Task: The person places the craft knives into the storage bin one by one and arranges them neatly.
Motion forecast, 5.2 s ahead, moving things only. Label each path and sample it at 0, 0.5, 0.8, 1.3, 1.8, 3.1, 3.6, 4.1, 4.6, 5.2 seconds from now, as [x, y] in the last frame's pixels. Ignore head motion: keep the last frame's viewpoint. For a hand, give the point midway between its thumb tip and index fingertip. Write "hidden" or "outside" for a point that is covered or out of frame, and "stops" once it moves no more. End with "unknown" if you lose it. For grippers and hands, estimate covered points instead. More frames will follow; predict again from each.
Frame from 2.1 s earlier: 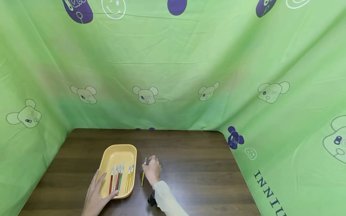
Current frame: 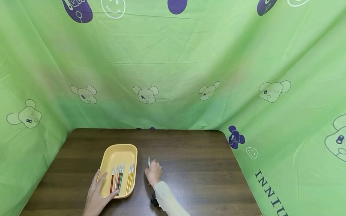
yellow craft knife with clear cap: [149, 170] [148, 171] [145, 168] [142, 166] [136, 164] [117, 173] [115, 174] [112, 176] [110, 179] [108, 182]
right hand: [159, 168] [157, 167] [154, 164] [151, 162] [145, 160] [128, 169] [125, 171] [121, 173] unknown

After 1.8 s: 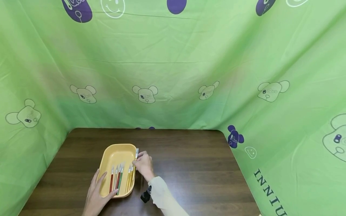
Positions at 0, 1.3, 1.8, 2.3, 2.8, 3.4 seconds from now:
yellow craft knife with clear cap: [135, 164] [117, 173] [114, 174] [111, 176] [110, 178] [108, 182]
right hand: [145, 160] [127, 169] [125, 171] [120, 173] unknown

